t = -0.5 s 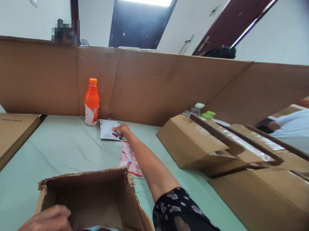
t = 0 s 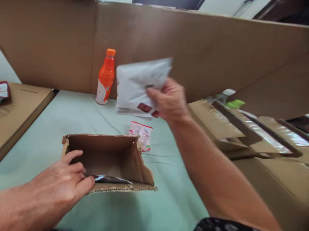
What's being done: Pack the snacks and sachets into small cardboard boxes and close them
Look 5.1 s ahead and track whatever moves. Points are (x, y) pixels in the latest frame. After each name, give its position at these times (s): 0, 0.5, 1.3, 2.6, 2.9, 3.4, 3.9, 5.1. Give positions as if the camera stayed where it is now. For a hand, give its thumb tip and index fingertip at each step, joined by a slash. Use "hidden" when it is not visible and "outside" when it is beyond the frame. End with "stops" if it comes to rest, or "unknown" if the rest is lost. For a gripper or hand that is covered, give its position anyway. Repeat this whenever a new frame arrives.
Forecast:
small cardboard box: hidden (105, 166) (106, 161) (110, 164) (101, 163) (100, 161) (92, 162) (235, 179)
bunch of white sachets: (141, 87) (101, 167) (107, 178) (94, 204) (94, 204) hidden hidden hidden
right hand: (142, 87)/(143, 85) (117, 156)/(116, 164) (147, 125)/(150, 128) (120, 152)/(113, 149) (143, 190)/(134, 165) (130, 155)/(128, 130) (113, 189)/(107, 156) (161, 203)/(160, 188)

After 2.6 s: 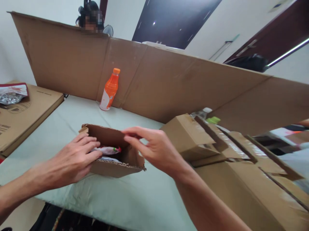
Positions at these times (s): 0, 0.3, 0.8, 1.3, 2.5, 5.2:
small cardboard box: (112, 154) (105, 153) (105, 151) (98, 151) (212, 175) (212, 175)
left hand: (89, 158)/(99, 157) (81, 161)/(83, 141) (82, 148)/(84, 136) (79, 148)/(85, 142) (114, 196)/(123, 190) (72, 154)/(70, 144)
right hand: (124, 137)/(118, 136) (138, 167)/(132, 151) (130, 144)/(129, 126) (114, 172)/(110, 147) (152, 191)/(152, 180) (137, 197)/(135, 186)

